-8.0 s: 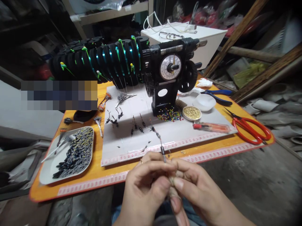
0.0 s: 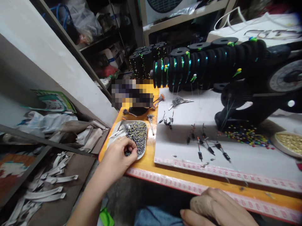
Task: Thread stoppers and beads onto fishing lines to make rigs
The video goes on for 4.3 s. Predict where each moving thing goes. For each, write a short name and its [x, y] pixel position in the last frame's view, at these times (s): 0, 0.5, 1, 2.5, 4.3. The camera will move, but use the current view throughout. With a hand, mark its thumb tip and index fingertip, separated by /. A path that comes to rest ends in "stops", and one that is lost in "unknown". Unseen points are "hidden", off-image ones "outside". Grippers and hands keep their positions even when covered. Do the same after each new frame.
left hand: [133, 149]/[136, 152] [135, 147]/[137, 150] [179, 196]/[179, 201] outside outside/[218, 186]

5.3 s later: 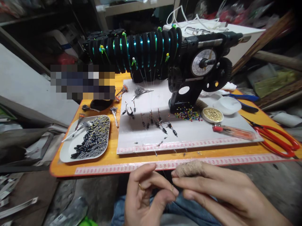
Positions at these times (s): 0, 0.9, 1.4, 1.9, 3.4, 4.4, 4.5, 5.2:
fishing line rig with black sinker and stoppers: [148, 126] [147, 134] [146, 138] [148, 139] [152, 140] [143, 139] [142, 139] [143, 141]
small brass swivel: [172, 188] [168, 185] [166, 183] hidden hidden hidden hidden [161, 162]
left hand: [171, 193]/[154, 167] [160, 179]/[165, 180] [168, 191]/[163, 172] [172, 195]/[181, 181] [168, 171]/[179, 167] [152, 159]/[159, 163] [152, 158]/[159, 161] [161, 161]/[163, 167]
right hand: [187, 192]/[173, 188] [175, 185]/[179, 194] [170, 178]/[174, 178] [167, 175]/[176, 177] [181, 166]/[185, 167] [181, 165]/[171, 164] [180, 165]/[167, 166] [175, 161]/[166, 156]

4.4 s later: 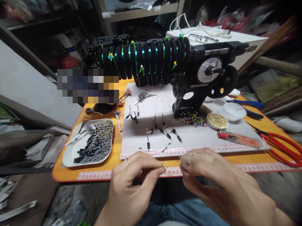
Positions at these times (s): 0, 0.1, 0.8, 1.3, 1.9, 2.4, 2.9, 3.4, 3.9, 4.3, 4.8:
fishing line rig with black sinker and stoppers: [149, 145] [147, 144] [150, 148] [154, 148] [144, 149] [154, 145] [151, 147] [153, 148] [148, 143] [146, 146] [151, 143]
left hand: [158, 166]/[165, 172] [158, 166]/[165, 170] [169, 169]/[171, 177] [169, 171]/[170, 181] [161, 173]/[174, 174] [165, 163]/[161, 167] [166, 164]/[163, 170] [165, 169]/[165, 176] [162, 174]/[171, 175] [161, 172]/[164, 179] [162, 167]/[166, 173]
right hand: [188, 173]/[179, 173] [186, 173]/[174, 174] [182, 170]/[175, 166] unknown

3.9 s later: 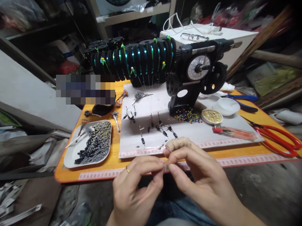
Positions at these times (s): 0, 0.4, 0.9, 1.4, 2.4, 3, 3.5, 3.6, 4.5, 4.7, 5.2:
fishing line rig with black sinker and stoppers: [143, 141] [141, 144] [147, 141] [149, 140] [149, 128] stops
left hand: [158, 170]/[164, 170] [156, 168]/[159, 174] [158, 163]/[161, 168] [160, 167]/[167, 172] [148, 159]/[161, 150] [156, 150]/[159, 150] [157, 147]/[161, 151] [158, 147]/[162, 150] [157, 149]/[161, 151] [158, 148]/[161, 151] [157, 166]/[166, 168]
right hand: [170, 165]/[169, 170] [167, 166]/[165, 171] [169, 165]/[164, 170] [166, 165]/[169, 174] [171, 153]/[165, 155] [175, 150]/[171, 147] [178, 147]/[174, 149] [180, 146]/[176, 148] [188, 149]/[184, 149] [188, 148]/[184, 148] [189, 161]/[187, 163]

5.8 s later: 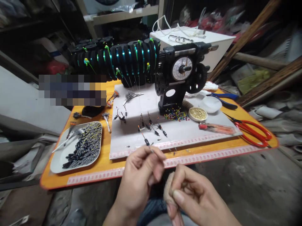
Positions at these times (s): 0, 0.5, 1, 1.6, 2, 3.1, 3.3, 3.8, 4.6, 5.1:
red-handled scissors: [249, 131] [249, 131] [249, 131] [249, 131] [249, 131] [249, 131] [249, 131] [249, 131] [249, 131] [256, 131]
fishing line rig with black sinker and stoppers: [147, 142] [149, 142] [144, 140] [140, 128] [140, 128] [139, 128] [142, 133] [146, 142] [155, 142] [153, 143]
small brass swivel: hidden hidden hidden hidden hidden hidden hidden hidden [182, 185] [174, 190]
left hand: [162, 152]/[165, 161] [163, 172]/[173, 176] [161, 163]/[164, 149] [148, 160]/[158, 158] [150, 149]/[154, 148] [166, 171]/[174, 172] [157, 173]/[163, 180] [169, 170]/[175, 174] [173, 155]/[174, 158] [168, 159]/[178, 169]
right hand: [169, 186]/[174, 193] [169, 188]/[174, 194] [174, 180]/[170, 186] [169, 153]/[165, 155] [174, 144]/[172, 145] [174, 155]/[171, 157] [176, 161]/[171, 164] [171, 180]/[171, 184] [195, 207]/[182, 212] [259, 130]/[256, 117]

